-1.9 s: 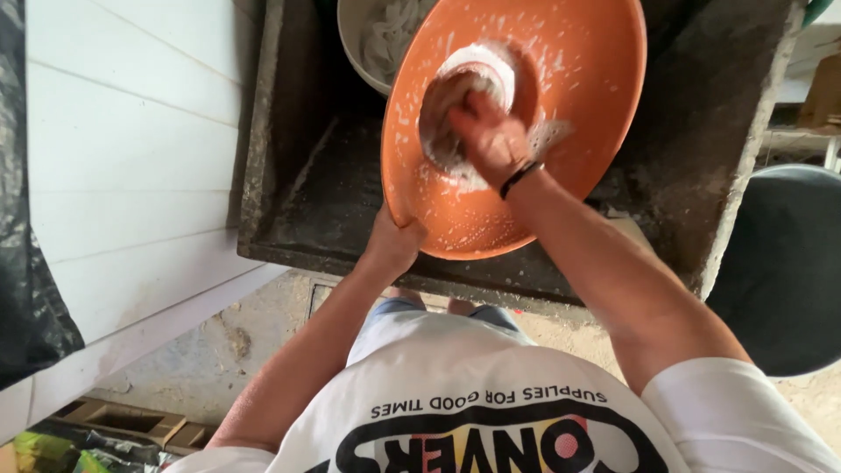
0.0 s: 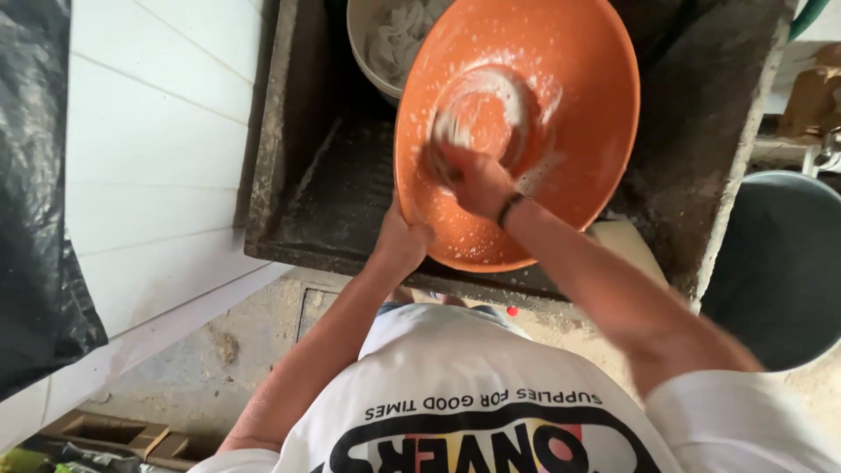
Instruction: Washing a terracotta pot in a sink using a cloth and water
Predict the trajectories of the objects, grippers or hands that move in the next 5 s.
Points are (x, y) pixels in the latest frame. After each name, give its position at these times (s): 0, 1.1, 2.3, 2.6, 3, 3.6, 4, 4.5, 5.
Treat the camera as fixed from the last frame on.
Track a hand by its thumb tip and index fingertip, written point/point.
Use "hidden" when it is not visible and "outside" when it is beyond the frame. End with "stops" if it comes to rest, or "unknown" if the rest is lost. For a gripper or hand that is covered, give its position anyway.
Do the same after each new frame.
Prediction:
orange terracotta pot: (516, 129) (514, 135) (518, 129) (508, 134) (537, 120) (535, 133) (542, 134) (593, 167) (559, 150)
soapy beige cloth: (448, 147) (521, 127) (533, 173) (463, 229) (537, 240) (519, 171) (486, 217) (802, 29) outside
left hand: (428, 231)/(415, 177) (425, 238)/(407, 184) (435, 236)/(428, 187) (420, 229)/(420, 188) (427, 188)/(417, 157) (425, 172)/(438, 107) (474, 148)/(436, 53) (529, 124)/(482, 132) (516, 115)/(514, 109)
right hand: (439, 175)/(437, 158) (504, 172)/(502, 174) (498, 232)/(482, 215) (475, 296)/(472, 241) (571, 279)/(556, 254) (532, 222)/(517, 202) (469, 255)/(464, 201) (785, 62)/(817, 16) (617, 77)/(669, 12)

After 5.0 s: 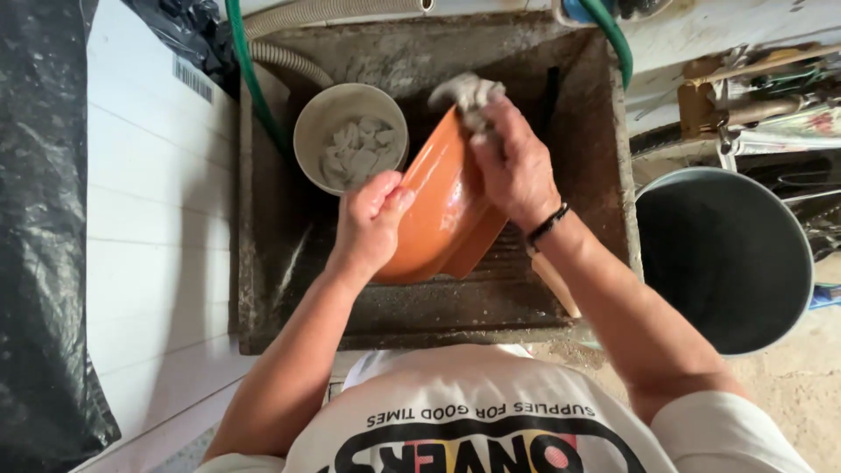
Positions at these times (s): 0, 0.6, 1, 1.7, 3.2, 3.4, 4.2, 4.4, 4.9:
orange terracotta pot: (444, 210) (442, 191) (439, 186) (420, 167) (402, 229) (409, 224) (424, 167) (424, 167) (398, 154)
soapy beige cloth: (469, 100) (526, 106) (505, 111) (437, 127) (503, 260) (509, 172) (514, 205) (525, 186) (479, 162)
left hand: (410, 194)/(409, 189) (361, 178)/(355, 183) (342, 166)/(342, 174) (444, 256)/(447, 245) (323, 222)/(317, 212) (329, 227)/(326, 222) (468, 243)/(449, 202) (441, 220)/(432, 187) (425, 223)/(422, 188)
right hand: (459, 154)/(468, 110) (528, 112)/(516, 108) (542, 150)/(535, 148) (465, 185)/(443, 147) (515, 221)/(513, 208) (500, 186)/(500, 165) (495, 239)/(514, 208) (516, 217)/(527, 183) (453, 235)/(453, 195)

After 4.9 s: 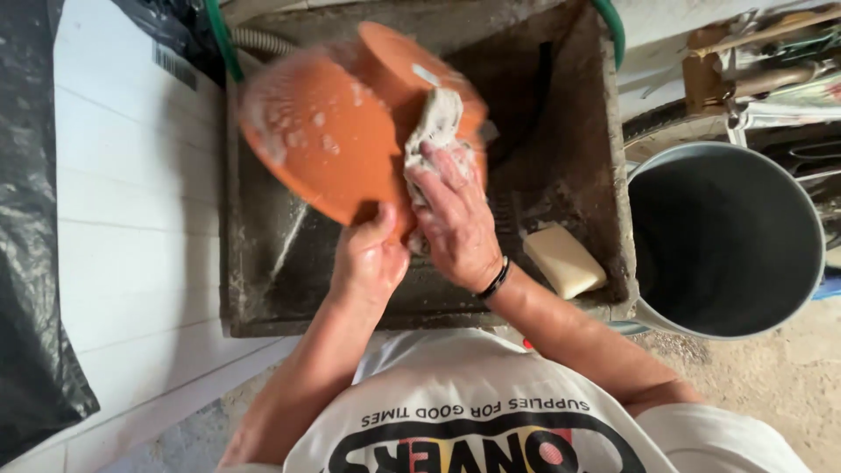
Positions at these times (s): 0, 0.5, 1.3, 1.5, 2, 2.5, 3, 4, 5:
orange terracotta pot: (357, 129) (356, 122) (384, 116) (397, 111) (432, 77) (436, 90) (423, 84) (516, 75) (476, 112)
soapy beige cloth: (438, 134) (493, 165) (609, 269) (573, 260) stops
left hand: (387, 198)/(386, 164) (372, 214)/(359, 165) (379, 228)/(378, 217) (367, 199)/(373, 185) (387, 94)/(385, 83) (411, 83)/(410, 67) (389, 80)/(396, 81) outside (466, 55)/(441, 18)
right hand: (418, 211)/(414, 169) (495, 132)/(485, 120) (568, 278)/(558, 261) (614, 60)/(610, 98) outside outside outside outside (519, 14)/(543, 26)

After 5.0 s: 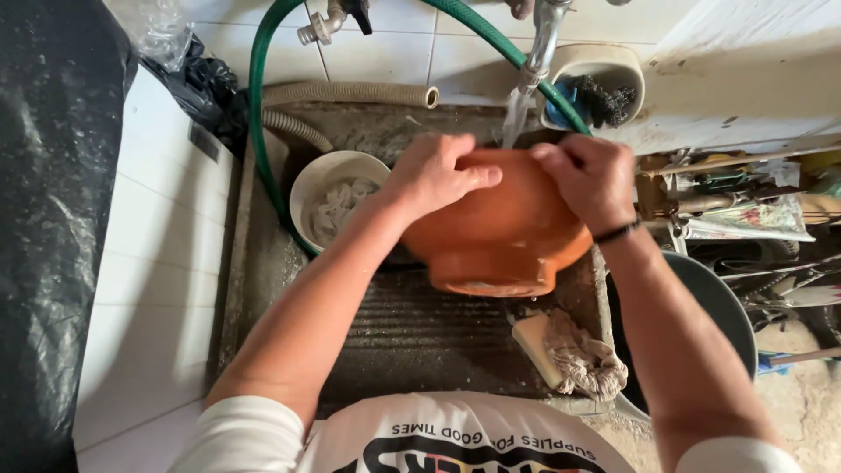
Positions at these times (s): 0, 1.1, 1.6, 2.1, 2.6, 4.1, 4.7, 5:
orange terracotta pot: (497, 223) (439, 195) (463, 184) (451, 226) (476, 239) (478, 255) (534, 235) (565, 243)
left hand: (498, 181)/(475, 145) (355, 194)/(355, 197) (454, 241)/(445, 222) (458, 293)/(451, 257) (511, 353)/(492, 337) (350, 169)/(387, 178) (433, 248)/(432, 241) (473, 238)/(473, 248)
right hand: (539, 151)/(556, 162) (522, 130)/(501, 154) (522, 174)/(508, 185) (546, 173)/(507, 180) (527, 176)/(525, 153) (575, 265)/(572, 241) (645, 223)/(615, 178) (662, 215)/(612, 169)

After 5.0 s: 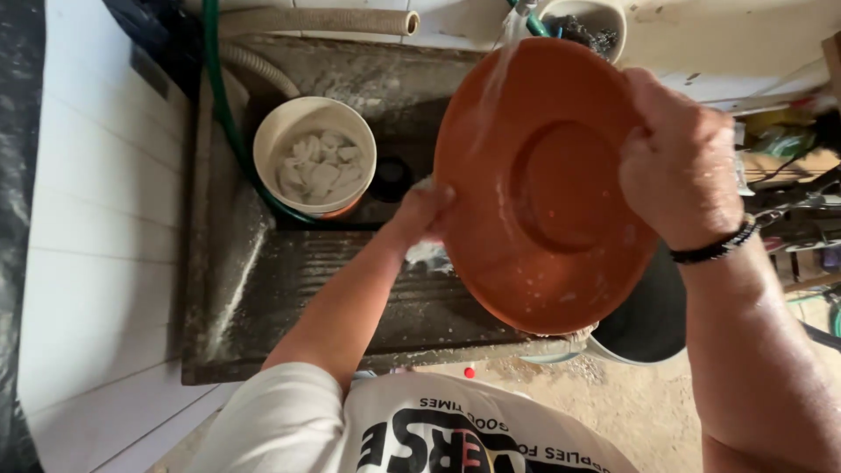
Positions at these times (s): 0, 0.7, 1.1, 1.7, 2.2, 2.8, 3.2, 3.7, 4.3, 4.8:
orange terracotta pot: (549, 184) (438, 219) (394, 132) (419, 134) (446, 153) (449, 160) (435, 163) (423, 142) (415, 145) (515, 148)
left hand: (452, 188)/(451, 200) (355, 172)/(361, 117) (320, 155)/(334, 78) (358, 172)/(328, 133) (373, 213)/(348, 136) (381, 214)/(361, 130) (375, 218)/(346, 140) (360, 212)/(358, 133) (347, 207)/(310, 127) (456, 268)/(460, 275)
right hand: (657, 139)/(610, 93) (516, 160)/(524, 152) (436, 192)/(439, 194) (489, 161)/(499, 147) (520, 150)/(516, 109) (412, 196)/(413, 174) (473, 125)/(471, 123) (474, 84)/(473, 63) (483, 182)/(500, 163) (612, 193)/(632, 131)

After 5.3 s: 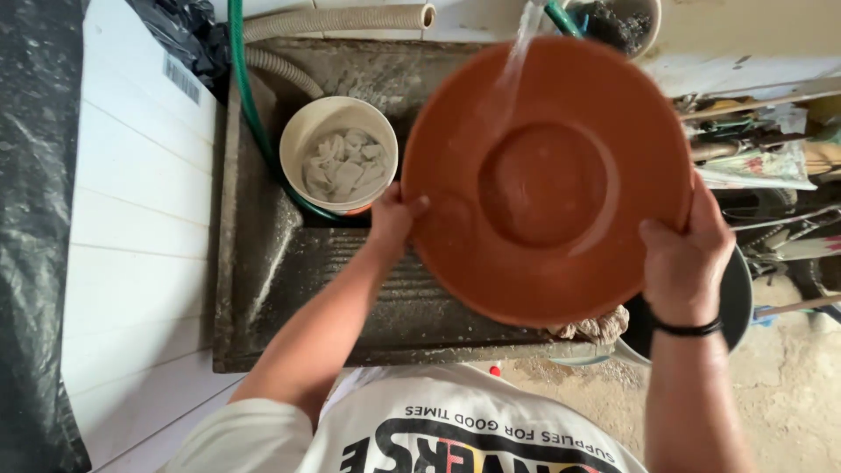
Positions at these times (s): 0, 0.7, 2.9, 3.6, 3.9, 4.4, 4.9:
orange terracotta pot: (547, 181) (516, 208) (488, 152) (541, 112) (505, 165) (500, 201) (490, 194)
left hand: (427, 204)/(422, 191) (401, 171)/(403, 128) (508, 55)/(516, 64) (455, 134)/(460, 100) (372, 206)/(347, 91) (358, 207)/(348, 142) (346, 206)/(335, 143)
right hand: (650, 230)/(680, 164) (624, 216)/(624, 196) unknown

